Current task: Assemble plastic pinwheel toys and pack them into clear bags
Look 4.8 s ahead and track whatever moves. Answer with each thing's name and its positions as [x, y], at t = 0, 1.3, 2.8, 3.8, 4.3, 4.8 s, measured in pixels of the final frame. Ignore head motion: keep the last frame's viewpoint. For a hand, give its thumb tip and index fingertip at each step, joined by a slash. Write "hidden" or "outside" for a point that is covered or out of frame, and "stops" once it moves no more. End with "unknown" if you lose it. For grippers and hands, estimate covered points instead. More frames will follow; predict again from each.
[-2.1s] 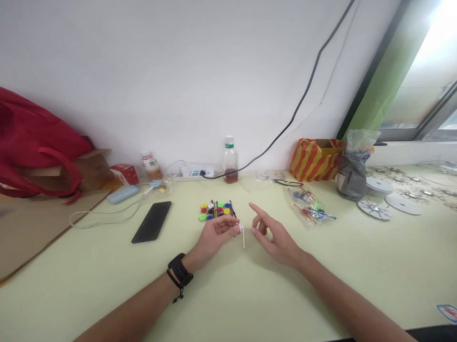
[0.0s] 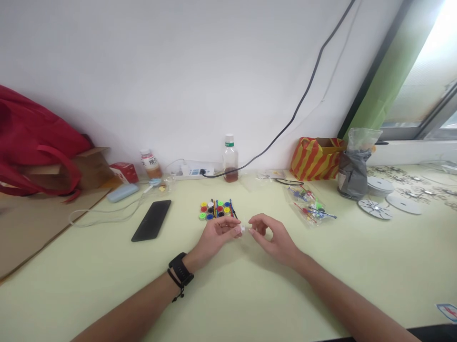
left hand: [242, 230]/[241, 224] [239, 229]/[241, 225] [241, 228]/[241, 224] [243, 232]/[245, 228] [244, 234]/[244, 231] [245, 233]/[243, 234]
right hand: [252, 232]/[250, 228] [252, 228]/[264, 242] [249, 235]/[246, 227] [245, 235]/[246, 224] [248, 230]/[248, 231] [246, 232]/[250, 234]

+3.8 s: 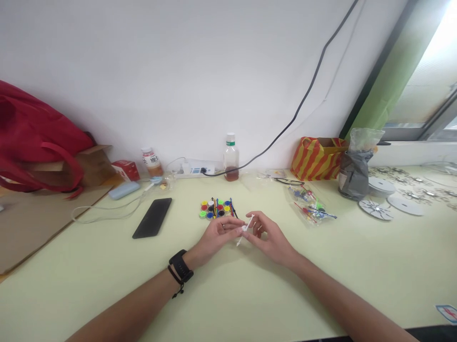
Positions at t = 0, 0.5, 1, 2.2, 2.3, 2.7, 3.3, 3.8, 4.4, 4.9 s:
white plastic pinwheel toy: [245, 229] [244, 229] [245, 230] [243, 232] [243, 233] [244, 231] [240, 233] [262, 214] [266, 215] [267, 207]
left hand: [243, 230]/[244, 226] [244, 232]/[244, 230] [244, 232]/[243, 232] [246, 239]/[239, 238] [246, 238]/[239, 239] [244, 232]/[244, 234] [245, 230]/[244, 229] [232, 221]/[233, 218] [225, 221]/[227, 215] [225, 221]/[229, 216]
right hand: [244, 233]/[246, 222] [248, 229]/[248, 229] [246, 231]/[249, 233] [244, 232]/[248, 235] [244, 232]/[247, 235] [246, 229]/[246, 233] [248, 236]/[235, 233] [263, 214]/[260, 216] [268, 215]/[266, 219] [269, 207]/[267, 211]

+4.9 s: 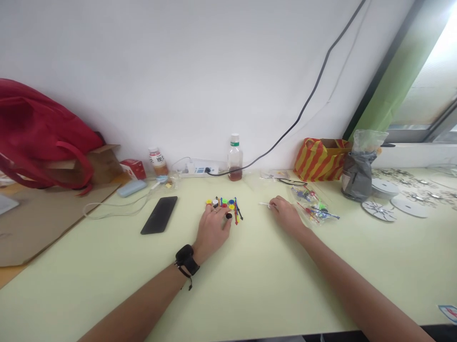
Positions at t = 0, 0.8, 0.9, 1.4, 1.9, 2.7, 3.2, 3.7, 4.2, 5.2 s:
black plastic stick: [239, 210] [238, 213] [239, 213] [247, 219] [242, 224] [253, 209] [248, 214] [246, 217] [241, 223] [243, 222]
black round plastic hub: [228, 216] [230, 217] [230, 218] [231, 218] [230, 218] [232, 213] [239, 215] [241, 219] stops
left hand: [230, 218]/[234, 213] [234, 223]/[235, 224] [233, 226]/[235, 224] [231, 223]/[235, 224] [234, 222]/[235, 225] [237, 217]/[237, 212] [243, 222]/[244, 214] [243, 226]/[243, 220] [243, 225]/[244, 223] [242, 223]/[241, 217]
right hand: [273, 206]/[271, 209] [243, 212]/[240, 214] [243, 212]/[240, 214] [252, 219]/[251, 221] [249, 224]/[244, 227] [253, 212]/[253, 215] [248, 218]/[243, 217] [249, 219]/[246, 217] [249, 217]/[246, 214] [246, 222]/[246, 219]

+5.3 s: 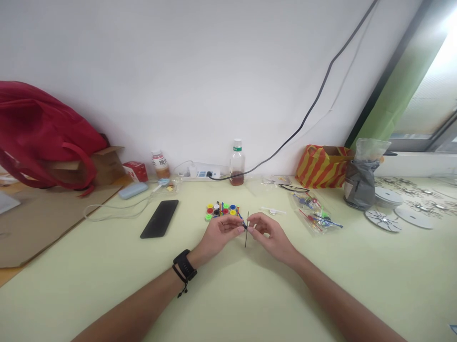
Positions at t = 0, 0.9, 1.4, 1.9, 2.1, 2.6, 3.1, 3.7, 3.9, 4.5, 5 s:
black plastic stick: [246, 230] [247, 230] [246, 228] [247, 228] [248, 228] [271, 204] [269, 222] [271, 217] stops
black round plastic hub: [246, 227] [245, 228] [245, 227] [245, 227] [245, 226] [270, 205] [269, 224] [271, 218] stops
yellow round plastic hub: [233, 212] [233, 212] [233, 212] [233, 212] [233, 212] [233, 212] [233, 212] [233, 212] [234, 215] [236, 223] [238, 225]
left hand: [245, 230]/[243, 223] [245, 230]/[243, 224] [244, 229]/[242, 223] [245, 230]/[244, 223] [246, 231]/[244, 225] [239, 229]/[242, 225] [234, 227]/[236, 214] [234, 227]/[237, 216] [235, 228]/[241, 216] [236, 225]/[242, 224] [238, 227]/[244, 224]
right hand: [250, 228]/[248, 222] [250, 229]/[248, 225] [250, 229]/[261, 244] [249, 230]/[249, 230] [248, 230]/[248, 230] [272, 210]/[271, 210] [273, 222]/[272, 225] [260, 223]/[254, 218] [247, 239]/[239, 229] [245, 241]/[238, 221] [250, 233]/[241, 227]

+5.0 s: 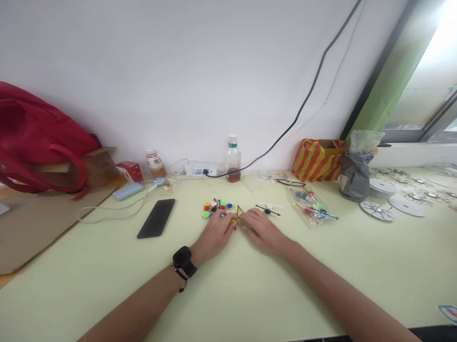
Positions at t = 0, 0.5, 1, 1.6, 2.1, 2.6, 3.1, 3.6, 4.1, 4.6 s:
yellow round plastic hub: [233, 221] [233, 220] [233, 218] [238, 221] [240, 223] [243, 224] [239, 220] [242, 221] [246, 218] [274, 193]
yellow plastic stick: [240, 224] [243, 230] [243, 219] [234, 224] [238, 224] [244, 232] [240, 223] [241, 226] [244, 218] [276, 194]
left hand: [234, 224]/[240, 221] [235, 223]/[238, 218] [236, 222]/[239, 214] [241, 227]/[243, 219] [243, 229]/[242, 224] [242, 227]/[241, 220] [239, 224]/[238, 218] [240, 226]/[239, 220] [241, 224]/[241, 215] [235, 226]/[237, 221]
right hand: [246, 229]/[237, 224] [246, 228]/[242, 231] [250, 219]/[248, 222] [248, 223]/[239, 217] [248, 222]/[244, 217] [253, 216]/[248, 207] [252, 217]/[263, 235] [246, 226]/[245, 221] [250, 219]/[250, 219] [277, 200]/[275, 201]

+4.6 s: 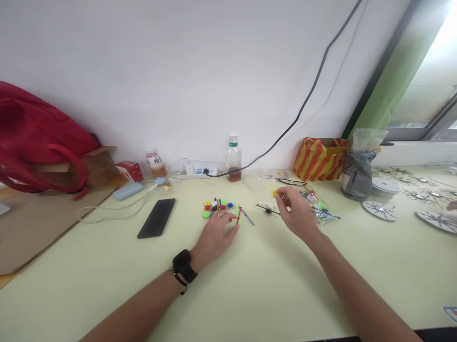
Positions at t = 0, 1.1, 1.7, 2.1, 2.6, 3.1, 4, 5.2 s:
yellow round plastic hub: [276, 193] [271, 211] stops
yellow plastic stick: [278, 194] [271, 211] stops
blue plastic stick: [248, 218] [244, 214] [248, 212] [254, 226] [253, 219] [254, 221] [252, 215] [246, 213]
red plastic stick: [239, 217] [237, 226] [239, 221] [240, 224] [240, 224] [231, 213] [218, 206] [222, 206]
left hand: [237, 226]/[238, 221] [241, 232]/[245, 226] [236, 229]/[236, 230] [234, 227]/[234, 230] [232, 227]/[232, 229] [227, 216]/[229, 218] [211, 204]/[217, 206] [212, 206]/[219, 207]
right hand: [278, 200]/[277, 201] [250, 233]/[244, 228] [253, 230]/[250, 223] [253, 229]/[249, 224] [256, 227]/[252, 223] [257, 226]/[254, 219] [254, 232]/[250, 227] [242, 243]/[233, 227]

